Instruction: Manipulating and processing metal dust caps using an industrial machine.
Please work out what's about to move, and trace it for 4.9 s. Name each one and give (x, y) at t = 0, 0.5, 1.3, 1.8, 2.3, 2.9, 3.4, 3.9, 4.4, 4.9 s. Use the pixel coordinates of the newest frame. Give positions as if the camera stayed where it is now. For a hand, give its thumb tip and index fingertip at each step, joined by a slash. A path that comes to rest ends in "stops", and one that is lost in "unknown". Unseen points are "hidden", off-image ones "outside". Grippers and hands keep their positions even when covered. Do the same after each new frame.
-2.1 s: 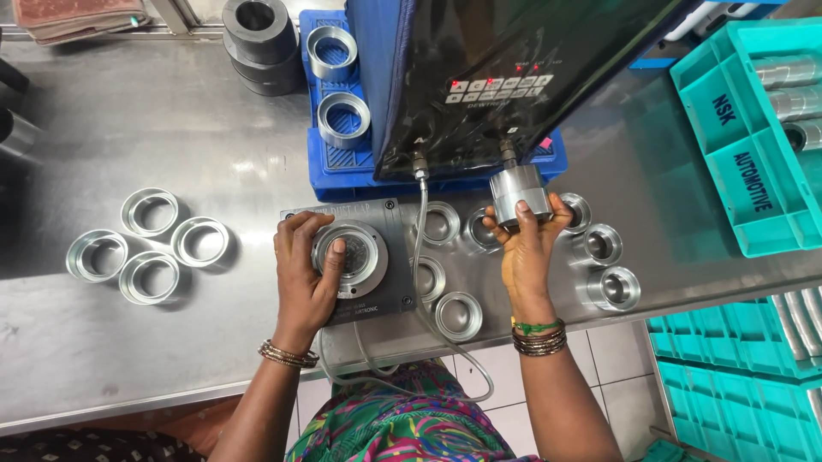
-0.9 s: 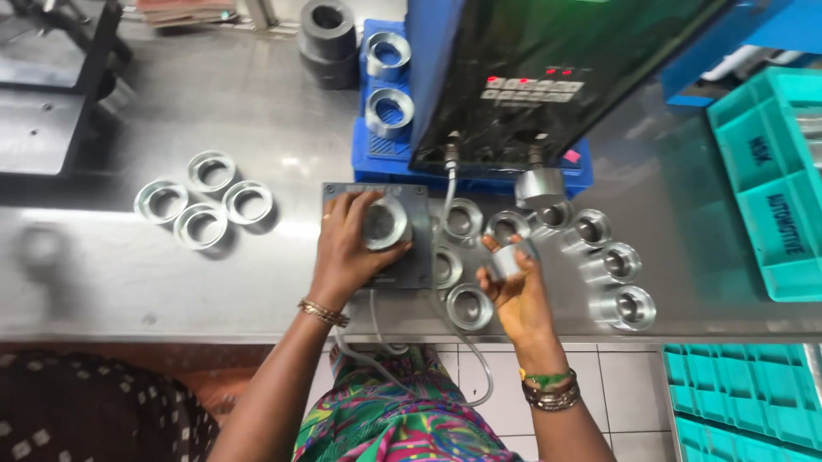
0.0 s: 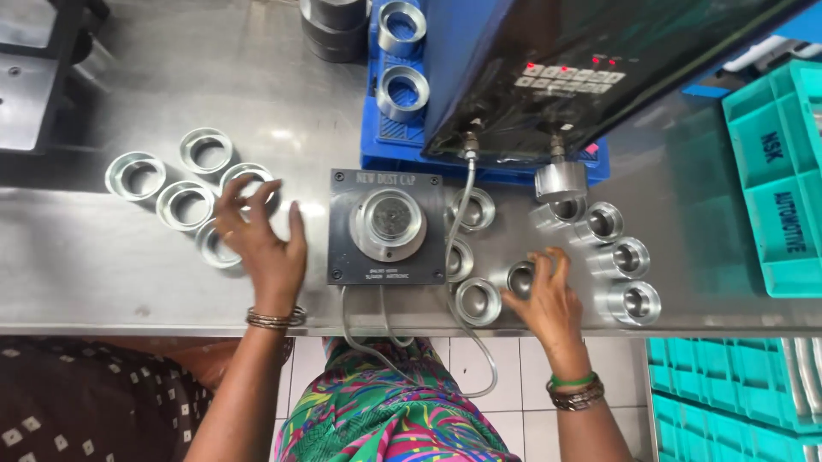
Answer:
silver metal dust cap: (390, 217) (390, 217) (390, 217) (390, 217) (390, 217) (390, 217) (390, 217) (390, 217) (409, 238) (379, 215)
silver metal dust cap: (523, 278) (568, 211) (565, 196) (570, 197) (574, 191) (563, 223) (579, 211) (538, 268) (490, 249) (472, 215)
left hand: (299, 208)/(280, 185) (359, 210)/(360, 195) (370, 213)/(364, 200) (561, 179)/(551, 162) (584, 190)/(565, 173) (539, 207)/(547, 194) (518, 245)/(517, 216) (553, 250)/(543, 223) (417, 266)/(431, 229) (427, 247)/(399, 180)
right hand: (500, 290)/(533, 256) (551, 211)/(593, 207) (537, 204)/(588, 171) (617, 167)/(582, 169) (605, 170)/(576, 175) (604, 209)/(577, 196) (548, 212)/(597, 187) (550, 266)/(534, 251) (475, 268)/(495, 218) (452, 229)/(474, 182)

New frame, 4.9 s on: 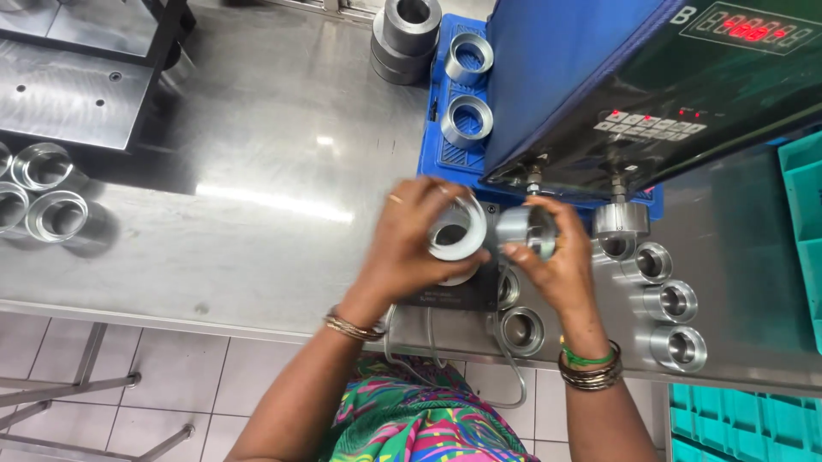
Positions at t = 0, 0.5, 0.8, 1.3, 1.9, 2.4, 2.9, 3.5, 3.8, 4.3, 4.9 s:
silver metal dust cap: (452, 226) (286, 232) (233, 200) stops
silver metal dust cap: (527, 232) (458, 238) (458, 238) (457, 231) (463, 231) (467, 230) (389, 183) (288, 186) (300, 167) stops
silver metal dust cap: (520, 330) (520, 330) (552, 320) (615, 240) (614, 237) (609, 235) (449, 235) (444, 234) (444, 234) (447, 228) (450, 231)
silver metal dust cap: (616, 244) (616, 244) (616, 244) (616, 244) (616, 244) (616, 244) (616, 244) (612, 238) (608, 229) (565, 296) (598, 235)
left hand: (484, 259)/(465, 193) (313, 243)/(286, 210) (411, 203)/(397, 169) (461, 220)/(450, 197) (458, 222)/(451, 202) (471, 252)/(451, 202) (422, 212)/(383, 152) (311, 195)/(294, 173) (387, 198)/(375, 169) (471, 219)/(461, 191) (468, 220)/(460, 199)
right hand: (506, 244)/(531, 201) (503, 276)/(529, 239) (556, 314)/(567, 295) (610, 243)/(642, 233) (635, 230)/(643, 222) (646, 231)/(605, 216) (425, 255)/(451, 198) (583, 218)/(635, 216) (597, 211)/(650, 198) (552, 293)/(590, 273) (631, 229)/(621, 217)

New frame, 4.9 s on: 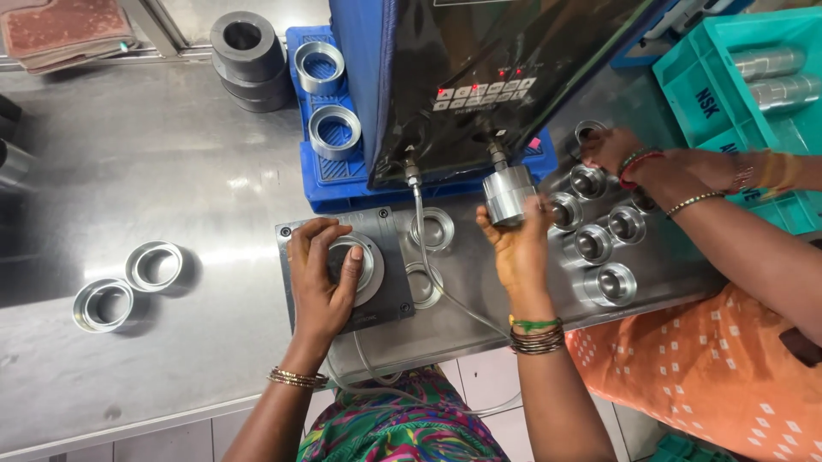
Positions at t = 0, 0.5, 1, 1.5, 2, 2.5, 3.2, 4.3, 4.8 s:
silver metal dust cap: (349, 263) (345, 262) (227, 270) (138, 290) stops
silver metal dust cap: (512, 208) (499, 241) (343, 265) (341, 262) (349, 265) (341, 267) (225, 254) (195, 291) (195, 291)
silver metal dust cap: (432, 230) (432, 230) (432, 230) (464, 265) (517, 207) (513, 206) (338, 273) (340, 263) (341, 263)
silver metal dust cap: (423, 284) (423, 284) (423, 284) (423, 284) (423, 284) (423, 284) hidden (515, 213) (515, 204)
left hand: (359, 249)/(346, 229) (373, 278)/(336, 226) (271, 271)/(220, 243) (391, 269)/(375, 237) (378, 270)/(363, 238) (366, 271)/(353, 241) (285, 258)/(228, 223) (347, 245)/(334, 222) (348, 244)/(336, 222)
right hand: (528, 199)/(523, 187) (502, 233)/(523, 207) (337, 294)/(345, 220) (451, 281)/(471, 243) (500, 214)/(543, 193) (482, 212)/(541, 179) (334, 293)/(337, 235) (490, 224)/(534, 203) (504, 197)/(538, 187)

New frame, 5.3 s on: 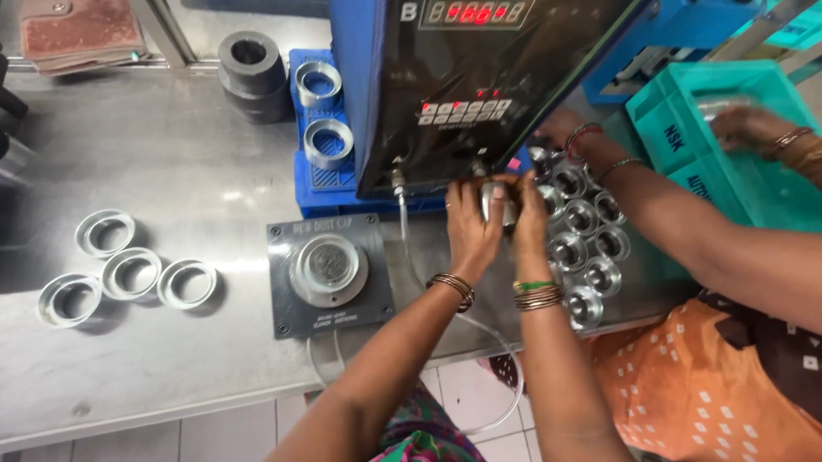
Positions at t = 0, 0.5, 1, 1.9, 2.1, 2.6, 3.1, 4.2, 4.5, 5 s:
silver metal dust cap: (187, 284) (187, 284) (187, 284) (187, 284) (187, 284) (187, 284) (187, 284) (143, 284) (139, 277) (139, 277)
silver metal dust cap: (329, 263) (329, 263) (322, 273) (243, 243) (225, 234) (193, 239) (193, 239) (145, 229) stops
silver metal dust cap: (500, 205) (483, 210) (492, 268) (333, 252) (333, 252) (333, 252) (336, 257) (326, 263) (333, 264) (323, 268)
silver metal dust cap: (538, 271) (538, 271) (538, 271) (538, 271) (538, 271) (538, 271) hidden (485, 282) (490, 234) (492, 219)
left hand: (503, 197)/(483, 178) (422, 233)/(404, 208) (356, 303)/(323, 243) (280, 251)/(247, 233) (261, 240)/(225, 228) (283, 244)/(251, 225) (361, 275)/(334, 229) (208, 229)/(180, 222) (359, 271)/(336, 231) (334, 290)/(322, 245)
right hand: (538, 178)/(501, 176) (482, 214)/(505, 184) (506, 247)/(488, 241) (509, 282)/(509, 312) (553, 386)/(570, 406) (439, 440)/(512, 461) (493, 267)/(504, 277) (467, 292)/(491, 261) (486, 241)/(508, 218) (483, 225)/(514, 208)

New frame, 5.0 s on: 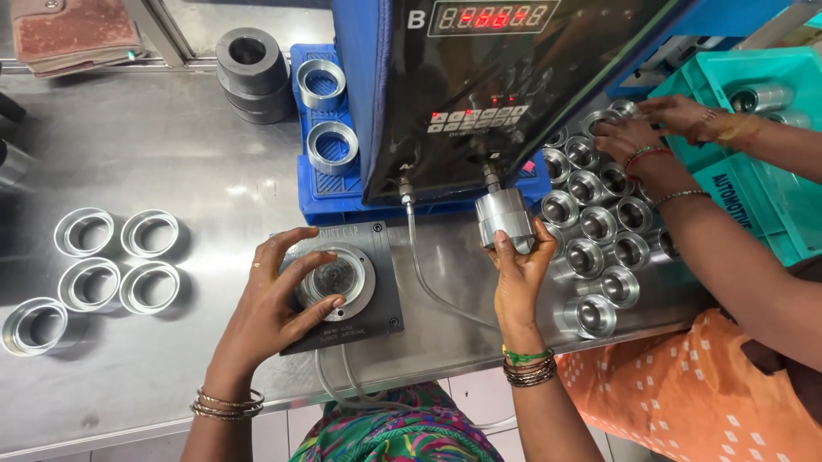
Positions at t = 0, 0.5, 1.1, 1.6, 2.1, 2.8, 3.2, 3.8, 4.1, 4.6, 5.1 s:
silver metal dust cap: (333, 278) (331, 271) (346, 269) (235, 271) (204, 288) (176, 307) stops
silver metal dust cap: (507, 228) (501, 212) (511, 242) (346, 271) (349, 262) (338, 269) (337, 272) (273, 248) (254, 272) (215, 228) (199, 226)
silver metal dust cap: (536, 240) (536, 240) (536, 240) (536, 240) (536, 240) (509, 222) (505, 226) (348, 282) (345, 267) stops
silver metal dust cap: (595, 316) (595, 316) (595, 316) (595, 316) (595, 316) (595, 316) (595, 316) (595, 316) (595, 316) (504, 300) (514, 216)
left hand: (345, 305)/(332, 258) (366, 307)/(352, 261) (373, 300)/(355, 240) (286, 270)/(233, 238) (254, 279)/(233, 255) (329, 250)/(311, 228) (335, 262)/(317, 238) (328, 266)/(267, 221) (283, 272)/(237, 246) (239, 239)/(219, 228) (229, 239)/(207, 233)
right hand: (499, 236)/(531, 218) (537, 199)/(496, 195) (535, 225)/(505, 216) (321, 303)/(321, 238) (499, 257)/(530, 240) (491, 227)/(534, 208) (520, 215)/(516, 205) (335, 305)/(350, 243) (392, 285)/(408, 240) (481, 306)/(526, 268) (501, 220)/(539, 207)

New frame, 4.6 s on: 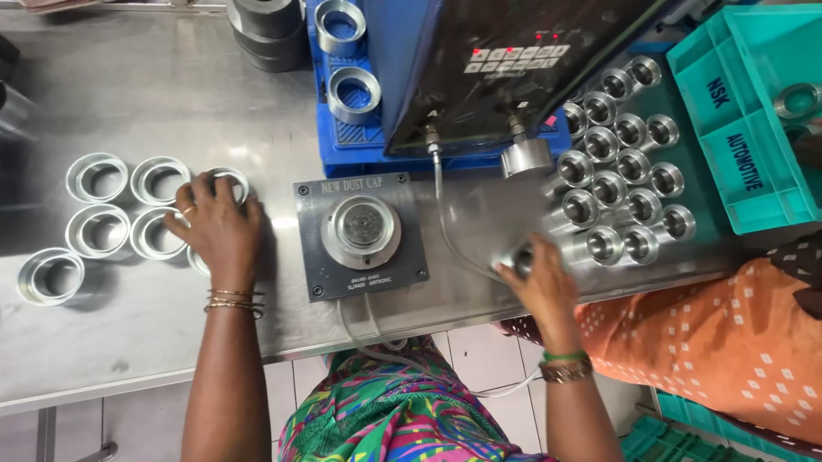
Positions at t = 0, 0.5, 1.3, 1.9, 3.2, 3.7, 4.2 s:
silver metal dust cap: (226, 187) (209, 185) (187, 192) stops
silver metal dust cap: (362, 225) (362, 225) (380, 223) (279, 247) (222, 223) stops
silver metal dust cap: (520, 262) (536, 176) (511, 238) (369, 231) (369, 231) (378, 215) (251, 284)
silver metal dust cap: (578, 208) (578, 208) (578, 208) (578, 208) (534, 185) (488, 225) (384, 226)
left hand: (251, 200)/(230, 188) (239, 200)/(217, 193) (412, 245)/(380, 191) (314, 253)/(272, 218) (266, 214)/(229, 196) (416, 236)/(378, 181) (289, 291)/(249, 256)
right hand: (496, 268)/(541, 232) (521, 180)/(560, 168) (511, 233)/(530, 208) (489, 201)/(507, 194) (561, 168)/(538, 161) (478, 233)/(503, 190) (453, 215)/(473, 195)

